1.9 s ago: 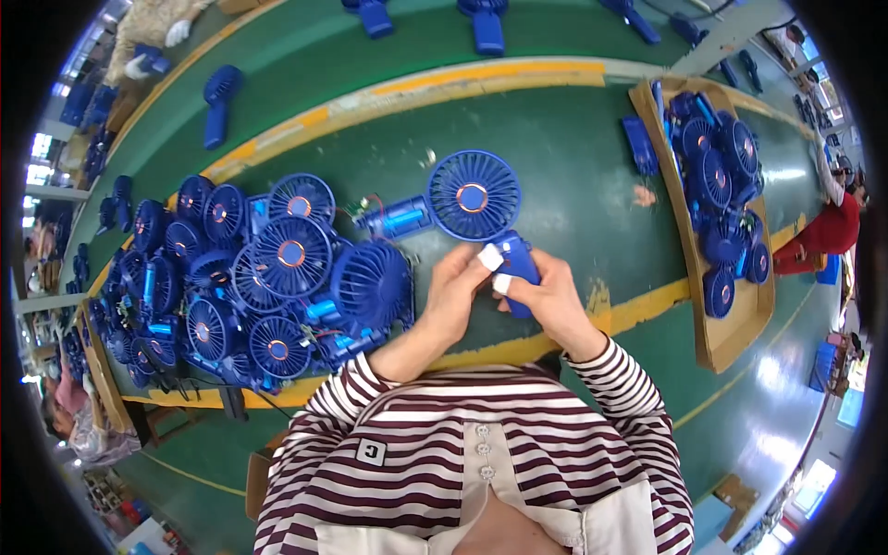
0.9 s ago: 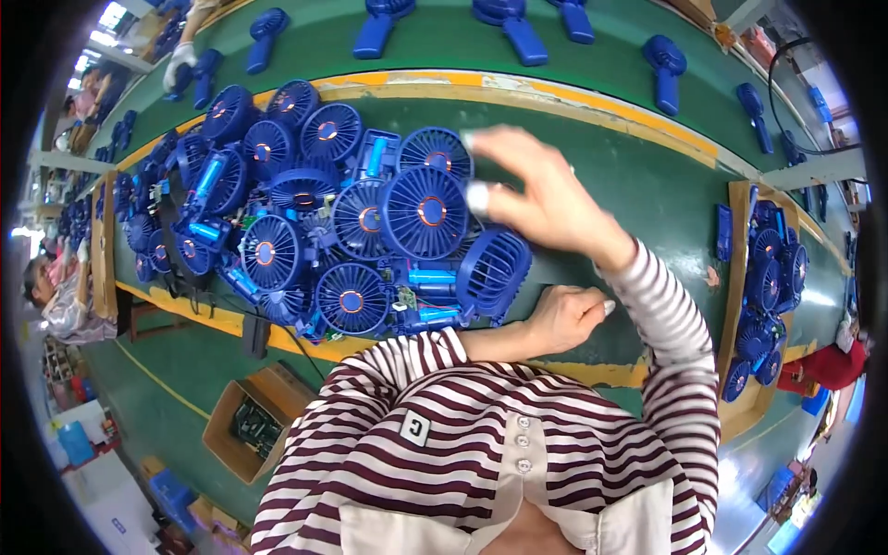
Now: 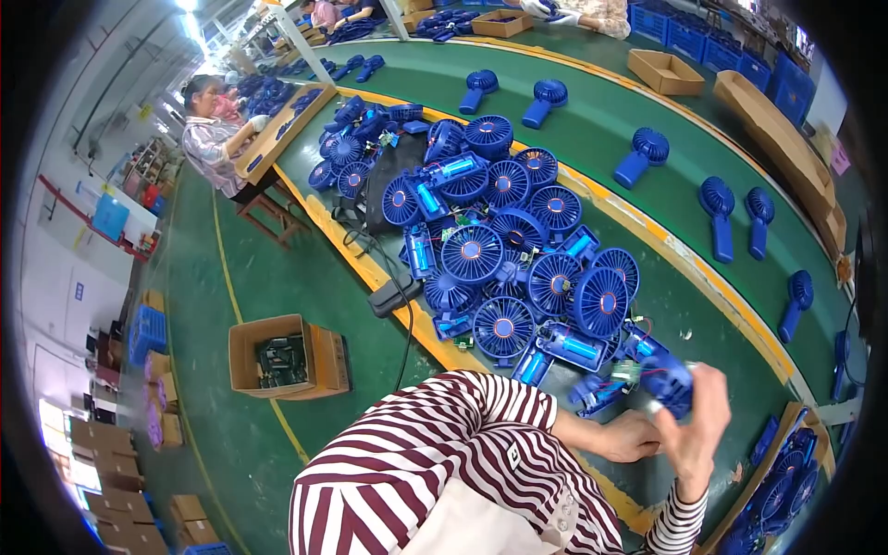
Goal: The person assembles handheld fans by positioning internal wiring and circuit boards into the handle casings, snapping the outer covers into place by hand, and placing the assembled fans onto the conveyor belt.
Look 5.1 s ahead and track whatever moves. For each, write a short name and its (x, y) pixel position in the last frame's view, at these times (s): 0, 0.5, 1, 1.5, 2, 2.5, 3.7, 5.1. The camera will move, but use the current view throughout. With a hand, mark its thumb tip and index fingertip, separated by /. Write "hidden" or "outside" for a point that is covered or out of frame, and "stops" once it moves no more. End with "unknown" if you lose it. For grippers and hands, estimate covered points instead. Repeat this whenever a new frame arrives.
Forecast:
round blue fan head: (666, 383) (718, 426) (718, 446) (714, 453) (721, 459) (721, 444) (694, 373) (693, 411)
blue handle casing with battery: (635, 347) (714, 399) (703, 406) (703, 426) (686, 419) (647, 426) (639, 419) (624, 446)
left hand: (654, 450)/(651, 446) (656, 447)/(662, 444) (645, 433)/(663, 413) (688, 415)/(718, 410) (671, 424)/(686, 401) (668, 422)/(664, 425) (672, 399)/(665, 410) (664, 421)/(664, 431)
right hand: (662, 407)/(693, 370) (711, 452)/(732, 432) (719, 471)/(739, 461) (703, 459)/(740, 459) (724, 462)/(745, 455) (729, 448)/(740, 432) (701, 414)/(709, 403) (649, 449)/(660, 439)

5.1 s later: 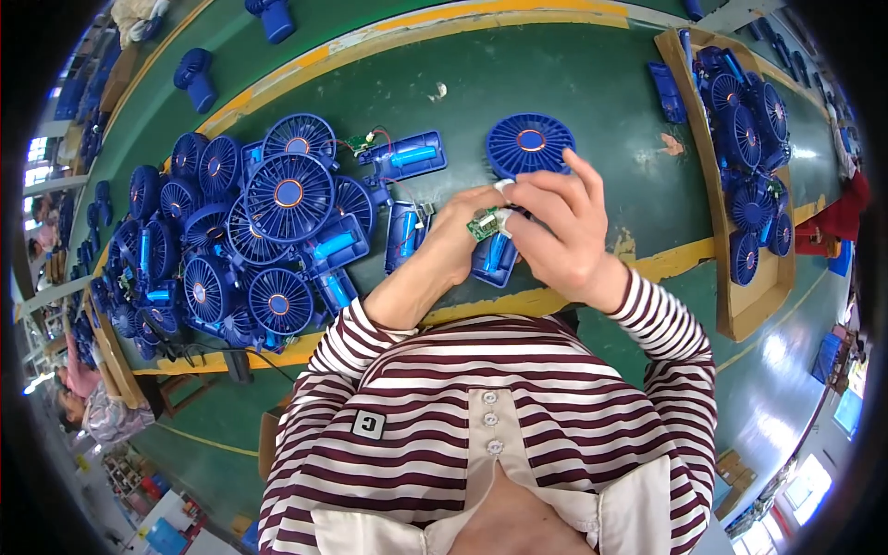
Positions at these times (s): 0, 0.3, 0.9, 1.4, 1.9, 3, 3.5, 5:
round blue fan head: (530, 147) (483, 118) (499, 135) (499, 135) (504, 140) (500, 139) (504, 139) (483, 143)
blue handle casing with battery: (495, 255) (498, 213) (506, 240) (506, 235) (512, 243) (517, 233) (519, 231) (505, 241)
left hand: (506, 191)/(521, 196) (482, 169)/(504, 170) (487, 185)/(505, 189) (484, 177)/(510, 181) (491, 188)/(512, 186) (516, 196)/(520, 202) (513, 191)/(518, 199) (498, 201)/(508, 198)
right hand: (517, 240)/(511, 222) (513, 231)/(519, 227) (531, 219)/(527, 207) (539, 205)/(533, 187) (543, 214)/(533, 195) (535, 204)/(526, 194) (540, 201)/(529, 193) (643, 130)/(651, 117)

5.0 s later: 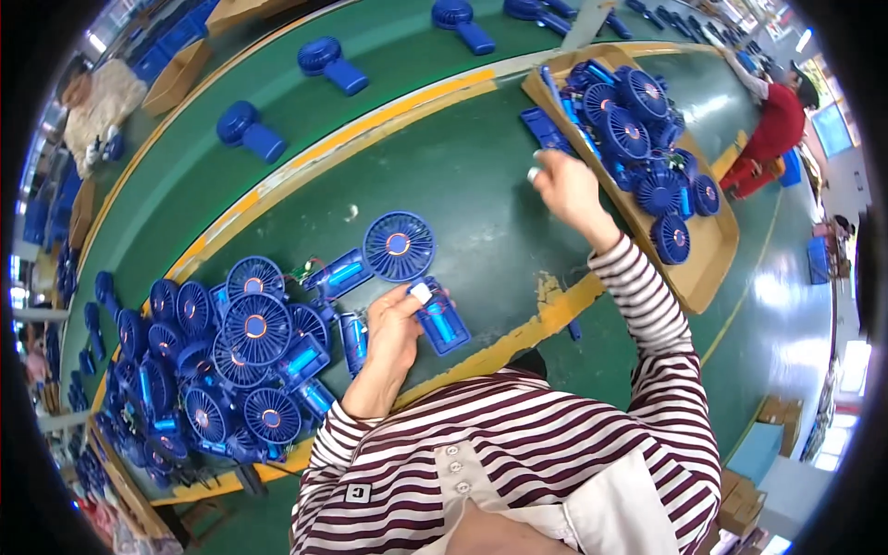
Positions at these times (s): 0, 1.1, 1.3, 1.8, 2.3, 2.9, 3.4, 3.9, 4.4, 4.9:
round blue fan head: (398, 246) (386, 261) (385, 261) (378, 267) (367, 270) (370, 267) (370, 267) (359, 258) stops
blue handle cover: (545, 132) (452, 216) (455, 230) (441, 299) (418, 318) (412, 322) (412, 323) (421, 306) stops
left hand: (424, 290)/(434, 284) (418, 298)/(431, 292) (419, 295)/(432, 288) (428, 298)/(436, 282) (397, 282)/(427, 282) (426, 285)/(439, 283) (430, 286)/(439, 281) (415, 285)/(431, 273) (406, 278)/(418, 268) (408, 285)/(423, 269)
right hand: (531, 178)/(536, 163) (492, 225)/(462, 203) (467, 241)/(458, 201) (458, 313)/(458, 266) (442, 329)/(449, 283) (437, 331)/(442, 285) (438, 329)/(444, 283) (431, 321)/(436, 305) (442, 335)/(456, 280) (438, 331)/(445, 301)

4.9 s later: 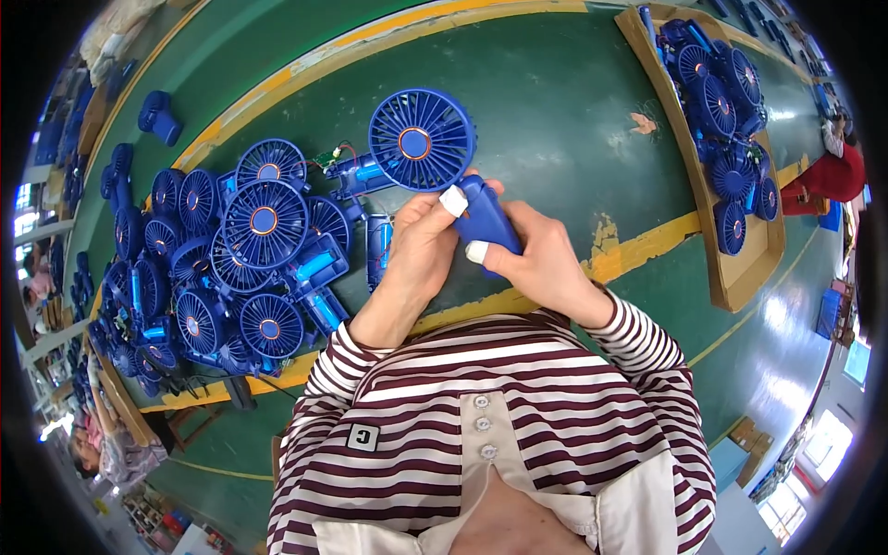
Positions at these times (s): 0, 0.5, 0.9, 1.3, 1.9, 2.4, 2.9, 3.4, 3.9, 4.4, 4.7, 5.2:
round blue fan head: (420, 140) (452, 141) (459, 134) outside outside stops
blue handle cover: (484, 222) (511, 230) (511, 223) (447, 65) outside stops
round blue fan head: (264, 223) (264, 223) (264, 223) (264, 223) (264, 223) (267, 243) (441, 53) (581, 93) (577, 87) (556, 106) (503, 113) (486, 118)
blue handle casing with battery: (362, 175) (362, 175) (362, 175) (362, 175) (362, 175) (384, 179) (404, 184) (487, 164) (498, 155) (497, 192) (500, 197) (492, 169)
left hand: (460, 192)/(479, 177) (472, 205)/(483, 185) (486, 213)/(485, 178) (491, 224)/(494, 204) (521, 240)/(520, 237) (520, 233)/(520, 231) (524, 238)/(523, 236) (507, 232)/(511, 215) (490, 175)/(488, 141) (501, 185)/(501, 174) (498, 196)/(504, 185) (485, 187)/(472, 179)
right hand: (481, 252)/(495, 219) (477, 246)/(471, 230) (481, 237)/(474, 224) (473, 110)/(467, 74) (309, 62)/(310, 25) (293, 246)/(237, 200) (473, 46)/(443, 31) (597, 119)/(582, 103) (588, 115)/(570, 97) (585, 137)/(559, 116) (527, 143)/(522, 119) (506, 149)/(500, 119)

